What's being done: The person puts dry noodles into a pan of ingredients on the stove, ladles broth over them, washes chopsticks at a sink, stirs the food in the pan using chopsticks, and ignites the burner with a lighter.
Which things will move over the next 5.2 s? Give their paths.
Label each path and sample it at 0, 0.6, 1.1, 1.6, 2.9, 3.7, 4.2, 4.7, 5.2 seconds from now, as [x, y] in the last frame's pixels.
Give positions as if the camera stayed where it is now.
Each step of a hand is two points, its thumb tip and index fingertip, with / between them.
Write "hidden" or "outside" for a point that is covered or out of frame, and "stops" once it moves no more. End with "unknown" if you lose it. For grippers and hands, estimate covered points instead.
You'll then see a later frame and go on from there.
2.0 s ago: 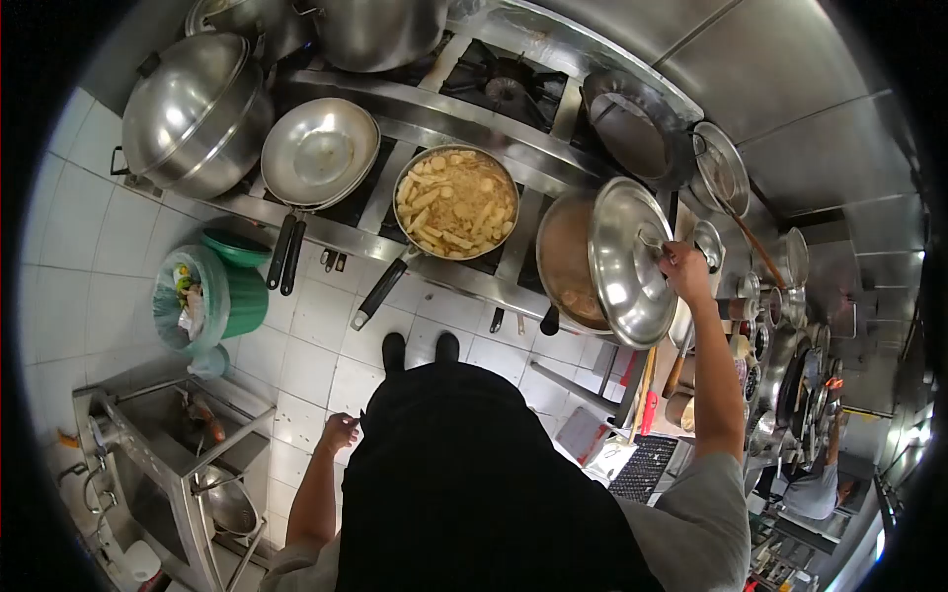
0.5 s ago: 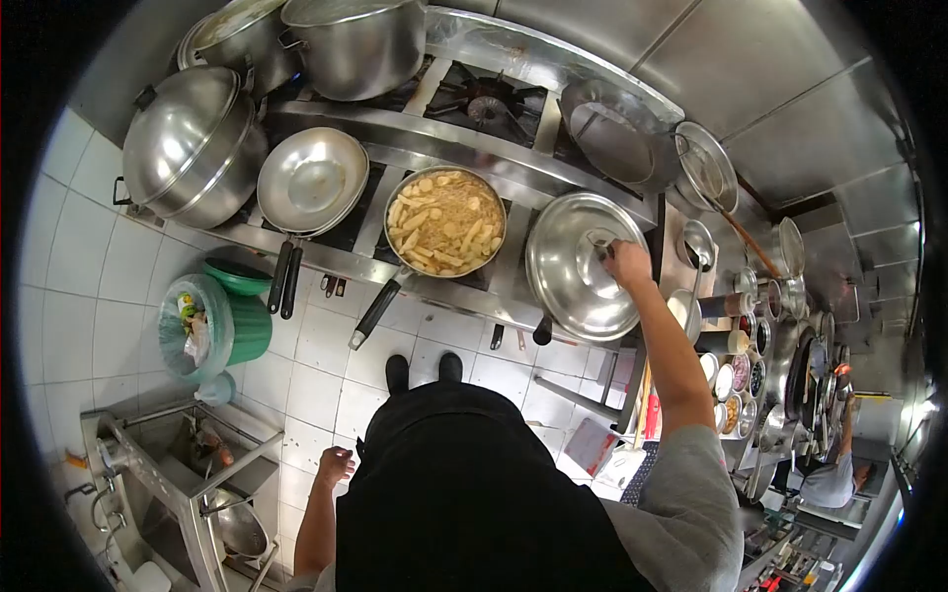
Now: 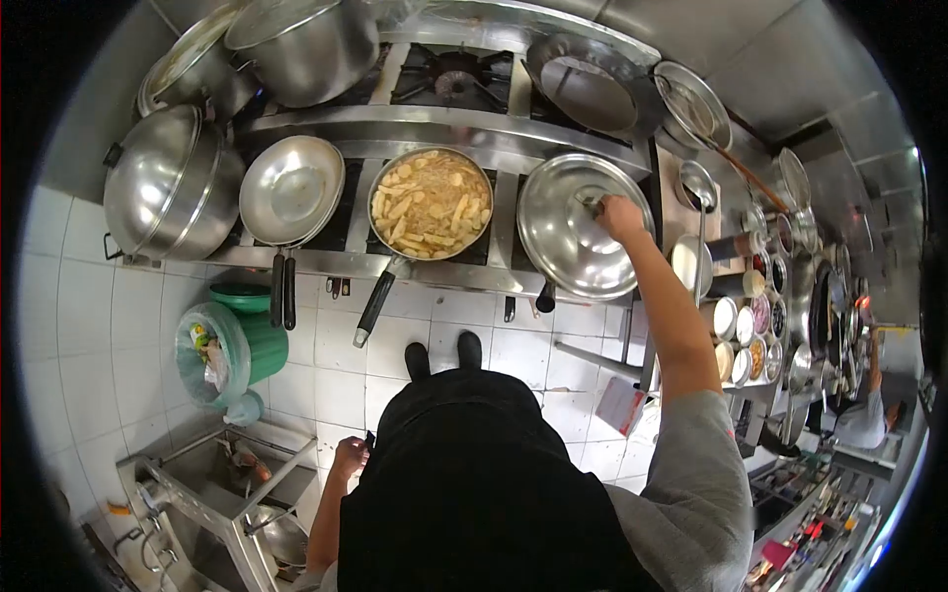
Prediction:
long steel ladle with wooden handle: [701, 255] [701, 255] [701, 255] [701, 255] [507, 251] [414, 263] [407, 301] [421, 244] [418, 277]
left hand: [365, 443]/[366, 444] [355, 455]/[354, 451] [354, 466]/[357, 468] [361, 430]/[361, 428] [380, 294]/[384, 305] stops
right hand: [603, 214]/[605, 208] [531, 329]/[526, 329] [508, 316]/[505, 314] [543, 352]/[543, 357] [538, 321]/[549, 287] [481, 331]/[477, 293] [469, 371]/[483, 342] [473, 317]/[488, 284] [449, 331]/[460, 311]

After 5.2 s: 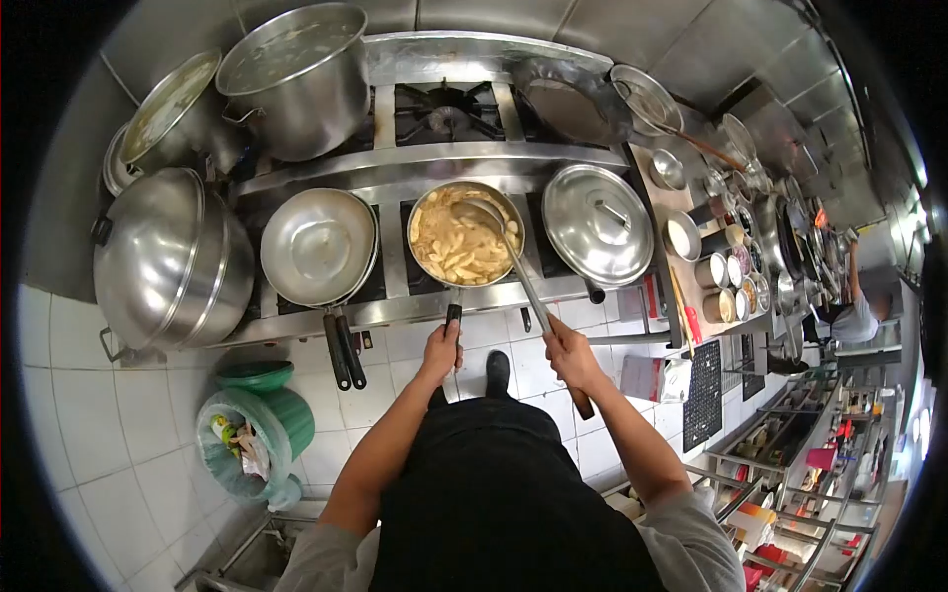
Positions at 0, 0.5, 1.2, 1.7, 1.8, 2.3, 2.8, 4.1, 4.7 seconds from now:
long steel ladle with wooden handle: [530, 293] [551, 293] [524, 290] [551, 279] [537, 266] [524, 288] [553, 283] [519, 293] [494, 270]
right hand: [549, 336]/[548, 318] [582, 329]/[579, 306] [549, 335]/[552, 309] [576, 325]/[576, 294] [567, 313]/[566, 280] [549, 326]/[549, 296] [577, 326]/[578, 301] [536, 332]/[539, 311] [526, 315]/[522, 284]

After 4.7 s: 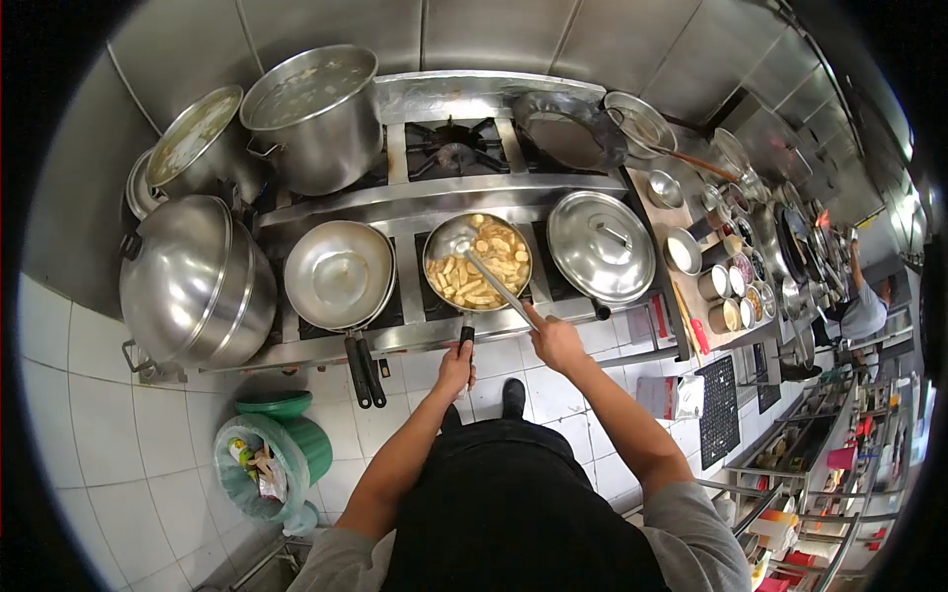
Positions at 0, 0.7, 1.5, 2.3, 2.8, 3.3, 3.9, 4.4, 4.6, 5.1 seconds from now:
long steel ladle with wooden handle: [504, 292] [565, 311] [537, 315] [699, 250] [683, 236] hidden hidden hidden hidden [688, 263]
left hand: [469, 341]/[472, 357] [468, 341]/[472, 357] [461, 339]/[470, 355] [444, 426]/[441, 433] [465, 361]/[469, 362] [447, 340]/[447, 340] [437, 335]/[442, 336] [443, 336]/[448, 335] [437, 336]/[439, 333] [454, 341]/[454, 336]
right hand: [535, 332]/[530, 304] [597, 361]/[595, 336] [570, 358]/[567, 335] [696, 299]/[705, 286] [685, 264]/[692, 251] [647, 398]/[648, 386] [556, 482]/[565, 469] [554, 483]/[562, 472] [590, 458]/[596, 449] [702, 336]/[704, 322]

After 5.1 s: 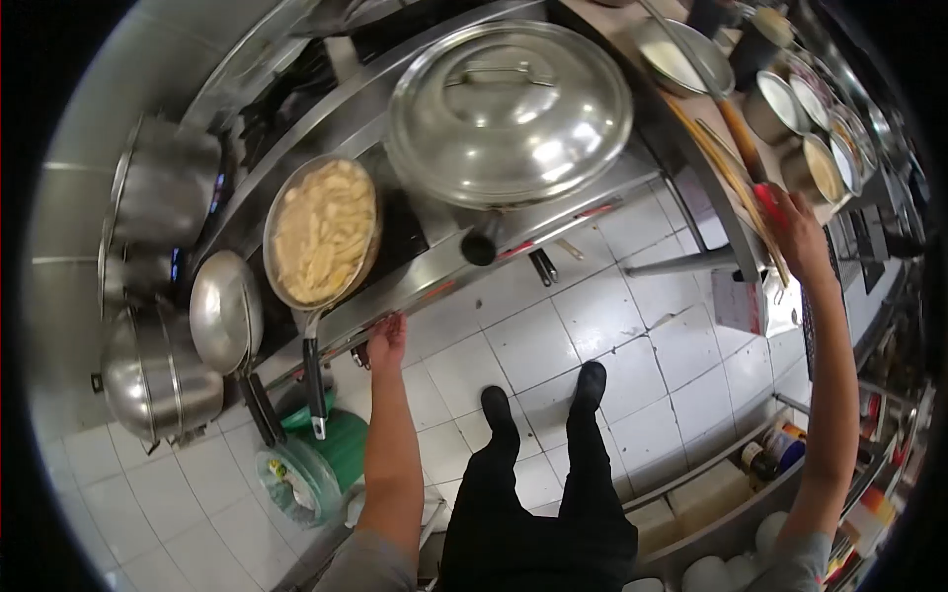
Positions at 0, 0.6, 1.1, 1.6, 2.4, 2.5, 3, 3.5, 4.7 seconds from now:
red long-neck lighter: [769, 204] [501, 438] [359, 291] [420, 373] [541, 481] [540, 481] [540, 480] [540, 479] [773, 383]
left hand: [385, 319]/[384, 312] [384, 317]/[388, 314] [374, 316]/[387, 310] [379, 315]/[388, 310] [380, 316]/[384, 315] [379, 316]/[383, 314] [379, 315]/[383, 313] [378, 315]/[383, 315] [463, 461]/[457, 457]
right hand: [777, 218]/[773, 187] [504, 446]/[496, 447] [382, 308]/[368, 310] [433, 388]/[420, 391] [547, 494]/[537, 496] [548, 494]/[538, 496] [547, 494]/[538, 495] [547, 494]/[538, 495] [749, 437]/[768, 418]

